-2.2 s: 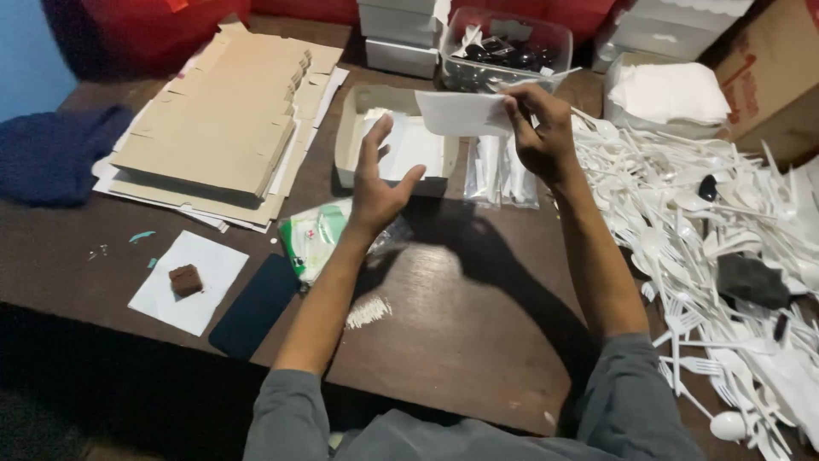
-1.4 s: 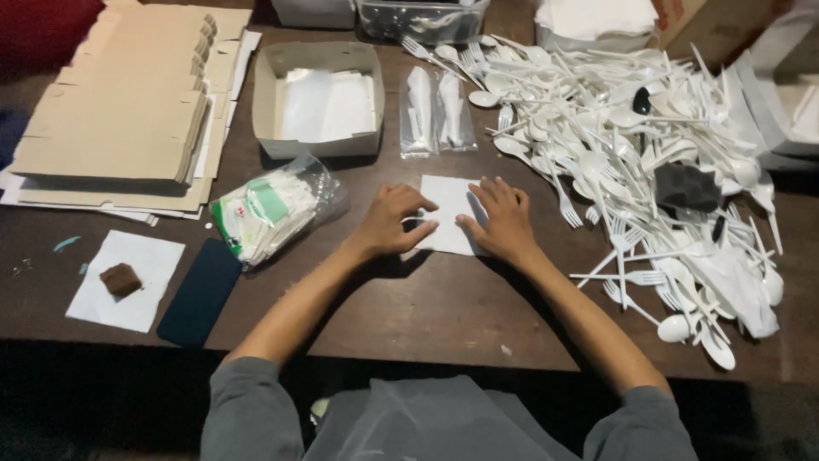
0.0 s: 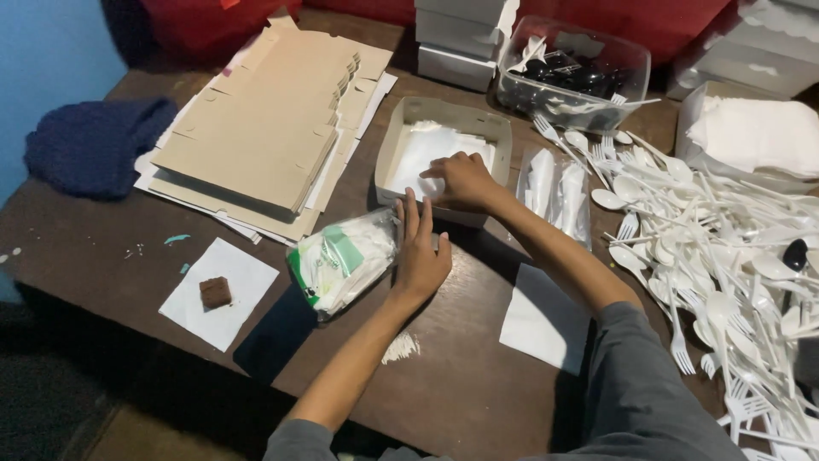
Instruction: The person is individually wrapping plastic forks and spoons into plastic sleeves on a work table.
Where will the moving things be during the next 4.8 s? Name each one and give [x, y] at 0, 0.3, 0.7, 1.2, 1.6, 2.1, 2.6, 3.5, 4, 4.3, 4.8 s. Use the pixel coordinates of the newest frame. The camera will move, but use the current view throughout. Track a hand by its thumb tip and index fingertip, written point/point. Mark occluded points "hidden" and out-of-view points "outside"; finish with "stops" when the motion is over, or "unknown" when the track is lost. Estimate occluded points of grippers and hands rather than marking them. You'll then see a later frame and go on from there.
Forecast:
clear plastic sleeve: hidden hidden [478, 180] [579, 337] [563, 322] [563, 328] [492, 308] stops
white plastic fork: hidden hidden hidden hidden hidden hidden hidden [640, 336] [567, 268] [559, 280] [648, 299]
left hand: [443, 237]/[428, 197] [444, 236]/[427, 195] [447, 238]/[434, 199] [537, 270]/[546, 253] [538, 314]/[541, 288] [539, 290]/[550, 255] [457, 283]/[484, 282] [668, 309]/[661, 291] [557, 293]/[541, 302] [565, 301]/[534, 307] [615, 314]/[605, 322]
right hand: [427, 203]/[427, 177] [440, 188]/[435, 184] [493, 170]/[489, 166] [591, 327]/[587, 312] [582, 349]/[572, 343] [581, 333]/[589, 314] [590, 335]/[591, 318] [658, 351]/[668, 343] [714, 346]/[727, 345] [721, 363]/[724, 359] [728, 358]/[732, 356]

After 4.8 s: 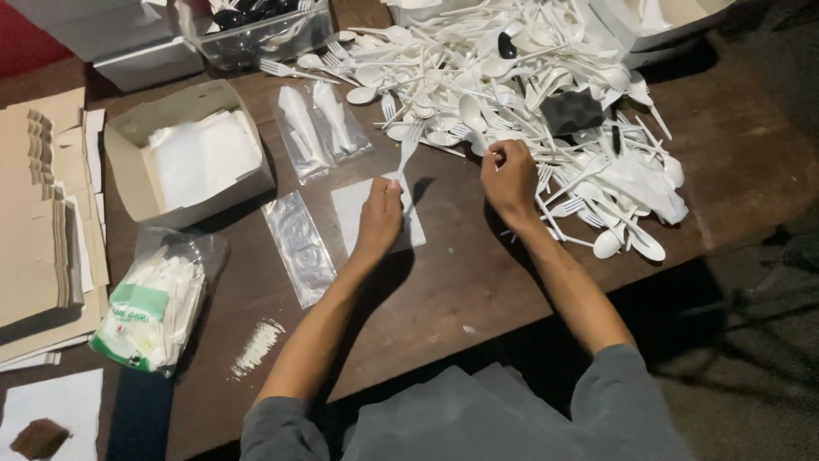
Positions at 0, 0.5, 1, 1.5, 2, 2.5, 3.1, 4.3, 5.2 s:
white plastic fork: [406, 154] [302, 166] [291, 185] [288, 190] [290, 193] [291, 192] [295, 200] [370, 212] [378, 213]
white plastic spoon: [484, 146] [318, 152] [286, 177] [280, 184] [282, 186] [285, 186] [288, 194] [370, 212] [378, 213]
left hand: [390, 182]/[396, 194] [316, 189]/[321, 185] [308, 202]/[311, 202] [317, 206]/[315, 211] [316, 206]/[313, 209] [318, 206]/[313, 203] [303, 203]/[299, 205] [352, 204]/[352, 200] [357, 192]/[351, 194]
right hand: [491, 156]/[492, 152] [342, 182]/[343, 178] [310, 205]/[306, 199] [308, 209]/[297, 202] [312, 214]/[297, 201] [313, 220]/[300, 206] [319, 223]/[310, 210] [393, 218]/[391, 213] [400, 221]/[395, 217]

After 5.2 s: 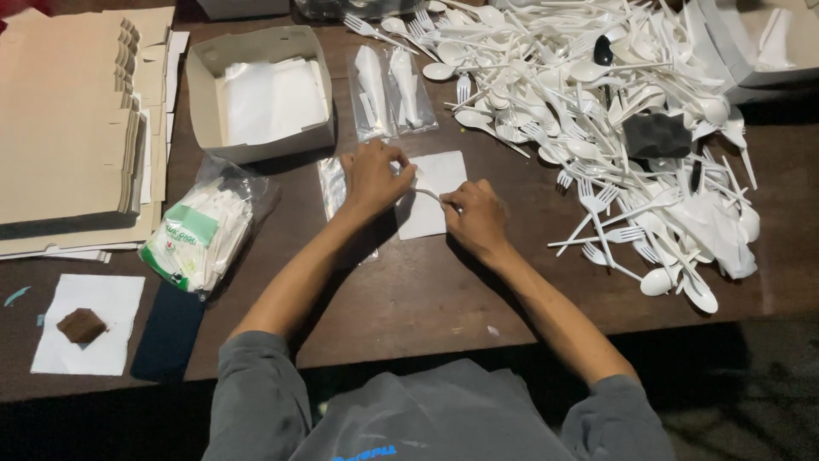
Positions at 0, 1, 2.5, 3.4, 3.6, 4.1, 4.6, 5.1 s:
white paper napkin: [430, 193] [424, 200] [427, 199] [430, 188] [438, 195] [447, 193] stops
left hand: [412, 167]/[405, 168] [449, 157]/[449, 154] [424, 200]/[418, 196] [415, 208]/[417, 200] [425, 192]/[434, 179] [445, 175]/[447, 170] [444, 178]/[453, 144] [432, 186]/[443, 159]
right hand: [447, 206]/[443, 202] [446, 204]/[446, 201] [441, 198]/[441, 193] [449, 203]/[446, 200] [449, 203]/[449, 200] [457, 192]/[458, 182] [458, 186]/[453, 177] [441, 202]/[458, 157]

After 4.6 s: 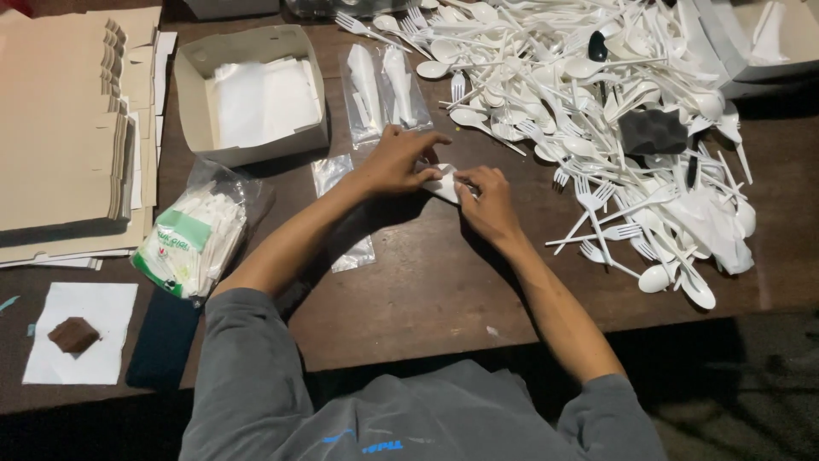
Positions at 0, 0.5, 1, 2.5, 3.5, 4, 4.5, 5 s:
white paper napkin: [443, 183] [442, 188] [440, 184] [446, 188] [410, 156] [420, 172] [421, 171] [406, 167]
left hand: [443, 177]/[451, 143] [431, 185]/[441, 158] [436, 167]/[448, 149] [432, 196]/[434, 187] [423, 161]/[409, 154] [432, 179]/[417, 161] [427, 176]/[415, 158] [428, 183]/[412, 169]
right hand: [457, 186]/[452, 176] [440, 202]/[457, 156] [437, 207]/[452, 200] [439, 201]/[449, 192] [431, 181]/[434, 179] [438, 167]/[448, 141] [443, 161]/[456, 145] [435, 185]/[419, 177]

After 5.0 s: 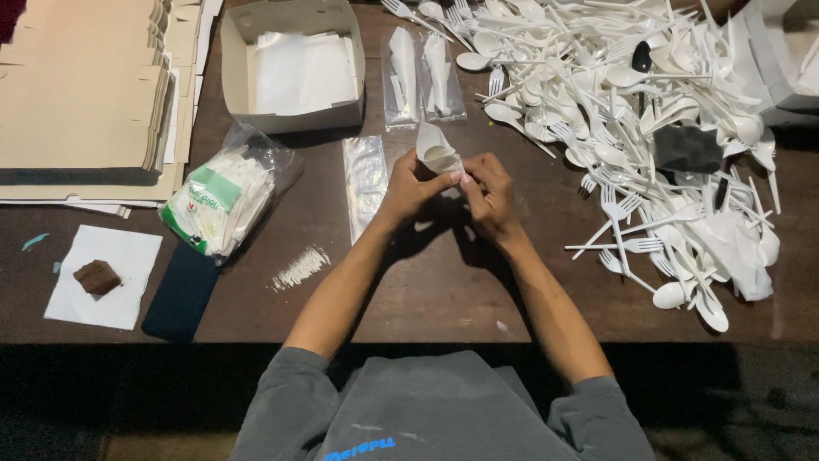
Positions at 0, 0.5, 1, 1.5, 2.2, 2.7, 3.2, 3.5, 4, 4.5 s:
white paper napkin: [439, 156] [437, 156] [427, 161] [435, 155] [441, 151] [472, 145] [486, 144] [473, 153] [478, 170] [474, 178]
clear plastic sleeve: [366, 187] [366, 187] [366, 187] [366, 187] [365, 203] [394, 190] [413, 182] [397, 187] [374, 194] [383, 197]
left hand: [459, 174]/[444, 158] [454, 175]/[433, 141] [447, 175]/[444, 146] [353, 142]/[330, 129] [372, 160]/[327, 108] [419, 158]/[415, 131] [440, 162]/[439, 121] [427, 163]/[432, 121] [424, 172]/[423, 159] [430, 191]/[427, 163]
right hand: [465, 177]/[451, 167] [453, 183]/[447, 187] [447, 185]/[444, 197] [455, 177]/[451, 184] [461, 174]/[457, 181] [489, 167]/[483, 172] [507, 165]/[501, 168] [505, 163]/[496, 163] [511, 171]/[513, 179] [505, 181]/[506, 183]

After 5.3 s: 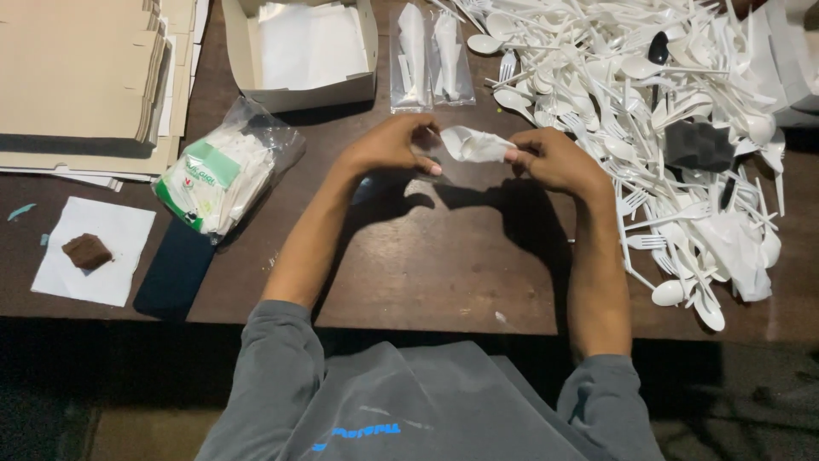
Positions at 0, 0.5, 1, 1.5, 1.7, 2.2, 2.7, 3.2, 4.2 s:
white paper napkin: [475, 145] [456, 104] [457, 114] [465, 169] [477, 154] [506, 129] [521, 126] [515, 126] [466, 145]
clear plastic sleeve: [393, 181] [383, 171] [383, 171] [383, 171] [383, 171] [391, 169] [417, 159] [425, 156] [437, 164]
left hand: [439, 178]/[441, 137] [474, 128]/[465, 116] [474, 139]/[464, 114] [474, 175]/[471, 138] [477, 146]/[471, 107] [433, 156]/[428, 138] [443, 145]/[443, 134] [449, 144]/[455, 135] [456, 151]/[462, 98]
right hand: [504, 156]/[503, 165] [474, 134]/[464, 143] [469, 144]/[475, 116] [480, 149]/[484, 140] [497, 137]/[502, 131] [528, 119]/[539, 123] [554, 117]/[565, 124] [544, 122]/[556, 125] [488, 134]/[488, 122]

